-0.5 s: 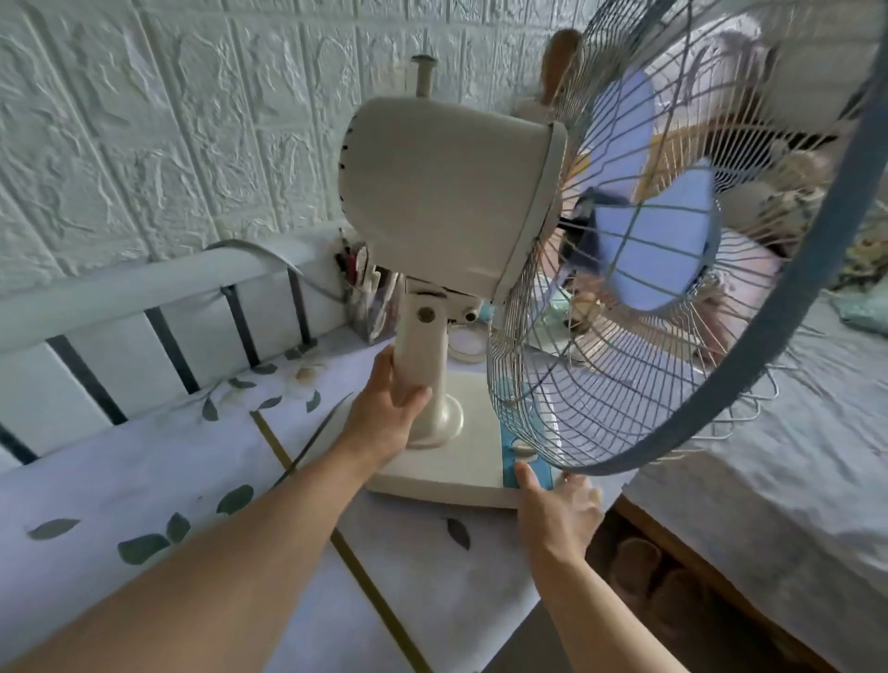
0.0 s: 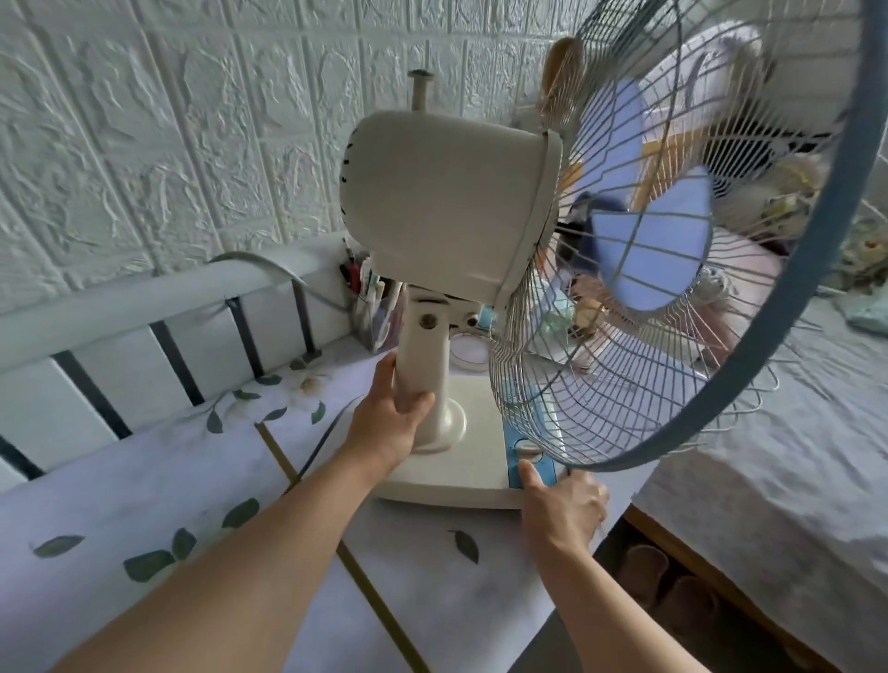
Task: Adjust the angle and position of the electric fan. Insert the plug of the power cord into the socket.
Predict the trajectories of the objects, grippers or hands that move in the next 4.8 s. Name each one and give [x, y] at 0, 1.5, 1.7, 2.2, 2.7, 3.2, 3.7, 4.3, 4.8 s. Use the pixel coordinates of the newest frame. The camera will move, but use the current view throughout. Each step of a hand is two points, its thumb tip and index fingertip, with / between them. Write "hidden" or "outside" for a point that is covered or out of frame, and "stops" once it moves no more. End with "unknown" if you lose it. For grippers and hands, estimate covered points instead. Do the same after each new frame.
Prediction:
white and blue electric fan: [520, 264] [494, 287] stops
grey power cord with plug: [316, 448] [235, 654] [143, 662] outside hidden hidden hidden hidden hidden
left hand: [432, 391]/[409, 350] [209, 560]/[223, 551] [126, 598]/[121, 613] outside unknown
right hand: [525, 460]/[556, 478] [382, 534]/[394, 492] [285, 543]/[280, 501] outside unknown

